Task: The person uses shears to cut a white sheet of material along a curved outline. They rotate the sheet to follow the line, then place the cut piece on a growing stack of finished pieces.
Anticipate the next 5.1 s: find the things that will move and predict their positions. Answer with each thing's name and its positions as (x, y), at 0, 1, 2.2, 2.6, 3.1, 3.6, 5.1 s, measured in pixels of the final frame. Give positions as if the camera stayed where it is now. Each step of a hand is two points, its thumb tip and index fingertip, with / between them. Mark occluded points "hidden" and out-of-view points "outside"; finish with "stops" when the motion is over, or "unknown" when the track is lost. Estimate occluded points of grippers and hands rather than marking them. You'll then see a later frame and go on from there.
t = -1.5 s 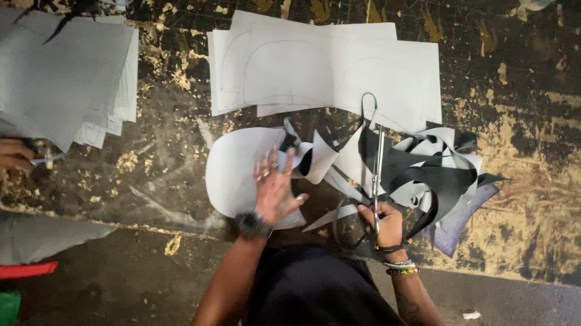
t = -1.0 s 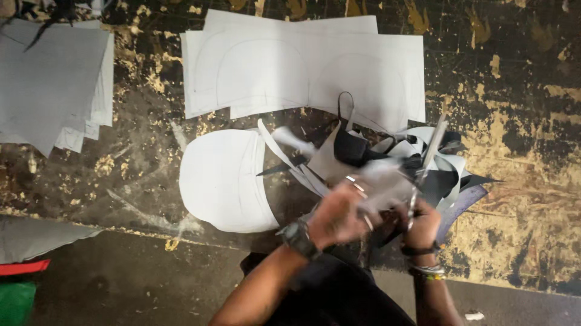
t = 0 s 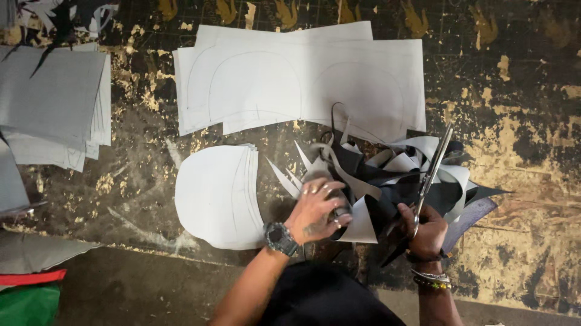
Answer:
large metal shears: (427, 186) (393, 191) (376, 207) (340, 237) (368, 224) (365, 224) (364, 221)
white sheet with black backing and curved outline: (320, 86) (313, 87) (289, 134) (304, 135) (368, 151) stops
left hand: (335, 213)/(334, 203) (230, 100)/(211, 92) (264, 204)/(265, 197) (268, 206)/(272, 198) (225, 204)/(200, 198) (223, 204)/(209, 199) (231, 197)/(224, 198)
right hand: (402, 207)/(405, 216) (380, 211)/(382, 217) (364, 241)/(369, 242) (343, 263)/(351, 268) (368, 232)/(359, 237) (365, 228)/(355, 239) (363, 228)/(356, 238)

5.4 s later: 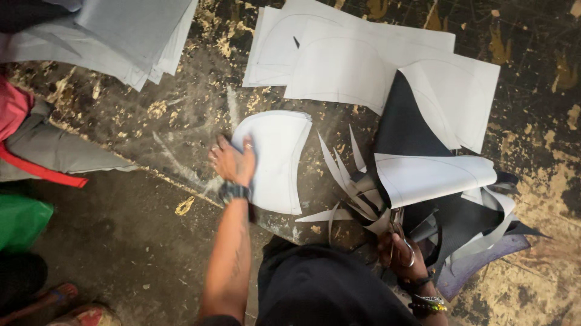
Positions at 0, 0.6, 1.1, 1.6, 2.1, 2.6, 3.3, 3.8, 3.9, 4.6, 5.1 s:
large metal shears: (398, 229) (398, 226) (400, 230) (400, 229) (398, 226) (407, 237) (366, 230) (386, 240) (382, 228) (360, 205) (358, 203)
stack of rounded white cut pieces: (272, 161) (275, 158) (278, 162) (280, 162) (285, 164) (242, 154) (250, 155) stops
white sheet with black backing and curved outline: (427, 161) (427, 161) (427, 161) (427, 161) (427, 161) (427, 161) (381, 152) (340, 115) (335, 122) (351, 126) (341, 136)
left hand: (248, 136)/(214, 133) (266, 151)/(231, 133) (269, 154)/(230, 140) (272, 154)/(250, 141) (269, 156)/(262, 143) (230, 138)/(195, 109) (355, 208)/(347, 183) (294, 142)/(301, 135) (299, 145)/(305, 138) (343, 151)/(336, 138) (342, 165)/(338, 149)
right hand: (397, 237)/(385, 243) (390, 236)/(386, 223) (398, 235)/(386, 237) (399, 234)/(386, 239) (394, 247)/(396, 234) (403, 240)/(391, 247) (374, 253)/(383, 248) (383, 265)/(390, 259) (382, 264)/(391, 261) (356, 230)/(345, 229) (347, 238)/(351, 237)

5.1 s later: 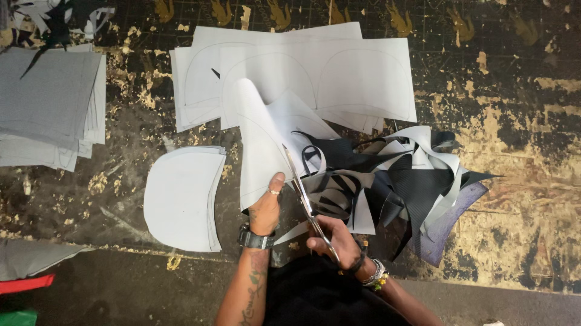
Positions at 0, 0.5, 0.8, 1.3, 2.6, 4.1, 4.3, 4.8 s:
large metal shears: (307, 206) (307, 205) (307, 202) (313, 200) (317, 205) (319, 212) stops
white sheet with black backing and curved outline: (271, 149) (270, 146) (266, 149) (268, 161) (261, 175) (242, 180) (242, 178) (252, 179)
left hand: (280, 176)/(273, 162) (279, 178)/(271, 163) (283, 186)/(273, 167) (288, 204)/(279, 183) (229, 185)/(241, 171) (237, 202)/(232, 183) (242, 203)/(236, 183) (249, 207)/(247, 189)
right hand: (306, 243)/(312, 239) (303, 238)/(306, 236) (303, 236)/(314, 238) (309, 234)/(315, 231) (312, 234)/(322, 236) (314, 244)/(327, 239) (314, 242)/(324, 239) (317, 240)/(326, 237)

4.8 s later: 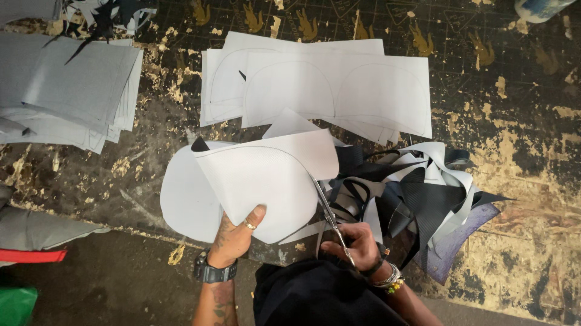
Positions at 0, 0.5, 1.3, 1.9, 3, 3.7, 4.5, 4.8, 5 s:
large metal shears: (330, 217) (334, 220) (337, 223) (323, 230) (326, 221) (330, 224) (328, 217) stops
white sheet with black backing and curved outline: (265, 183) (267, 193) (257, 194) (259, 191) (265, 190) (266, 193) (283, 206) (284, 211) (288, 221)
left hand: (262, 207)/(261, 190) (263, 215)/(266, 199) (244, 205)/(251, 204) (241, 185)/(239, 174) (260, 202)/(245, 188) (259, 197)/(251, 186) (280, 209)/(276, 196) (280, 211)/(277, 197) (284, 216)/(280, 201)
right hand: (324, 247)/(334, 245) (330, 247)/(346, 247) (337, 248)/(354, 250) (315, 259)/(330, 255) (325, 255)/(314, 230) (326, 256)/(339, 251) (325, 251)/(334, 244) (322, 248)/(331, 243) (323, 243)/(333, 242)

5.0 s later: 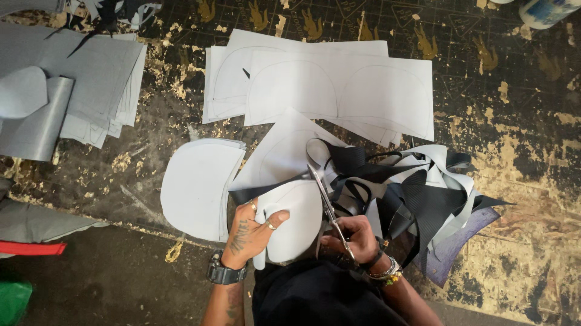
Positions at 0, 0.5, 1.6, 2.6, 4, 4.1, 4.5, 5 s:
large metal shears: (330, 213) (354, 200) (321, 217) (344, 232) (351, 219) (352, 220) (349, 220) (328, 243)
white sheet with black backing and curved outline: (290, 217) (270, 191) (242, 185) (306, 164) (325, 170) (326, 170) (321, 173) (302, 195)
left hand: (286, 213)/(283, 198) (272, 215)/(275, 213) (268, 206)/(263, 198) (317, 176)/(302, 157) (344, 200)/(321, 172) (344, 204)/(323, 177) (285, 185)/(251, 172) (279, 173)/(308, 172)
right hand: (324, 240)/(334, 240) (341, 230)/(346, 232) (337, 246)/(330, 249) (340, 268)/(338, 258) (333, 244)/(337, 240) (334, 244)/(339, 240) (335, 248)/(342, 248) (340, 285)/(347, 279)

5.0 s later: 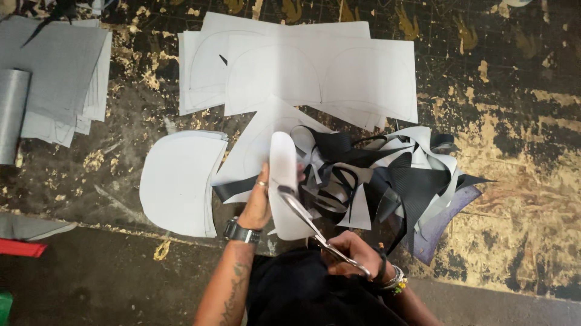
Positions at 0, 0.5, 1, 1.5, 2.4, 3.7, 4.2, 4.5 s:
large metal shears: (316, 233) (331, 217) (326, 218) (326, 230) (319, 227) (323, 209) (350, 189) (344, 192)
white sheet with black backing and curved outline: (287, 186) (269, 169) (275, 174) (277, 173) (292, 173) (274, 212) (154, 212) (171, 184)
left hand: (263, 164)/(292, 162) (276, 180)/(268, 165) (283, 189)/(276, 176) (289, 195)/(283, 184) (255, 205)/(246, 176) (280, 207)/(275, 176) (193, 203)/(173, 184) (216, 151)/(190, 133)
right hand: (330, 273)/(336, 267) (338, 249)/(335, 246) (320, 251)/(321, 247) (311, 248)/(310, 239) (324, 266)/(328, 264) (308, 235)/(315, 235) (335, 216)/(339, 222) (333, 220)/(335, 222)

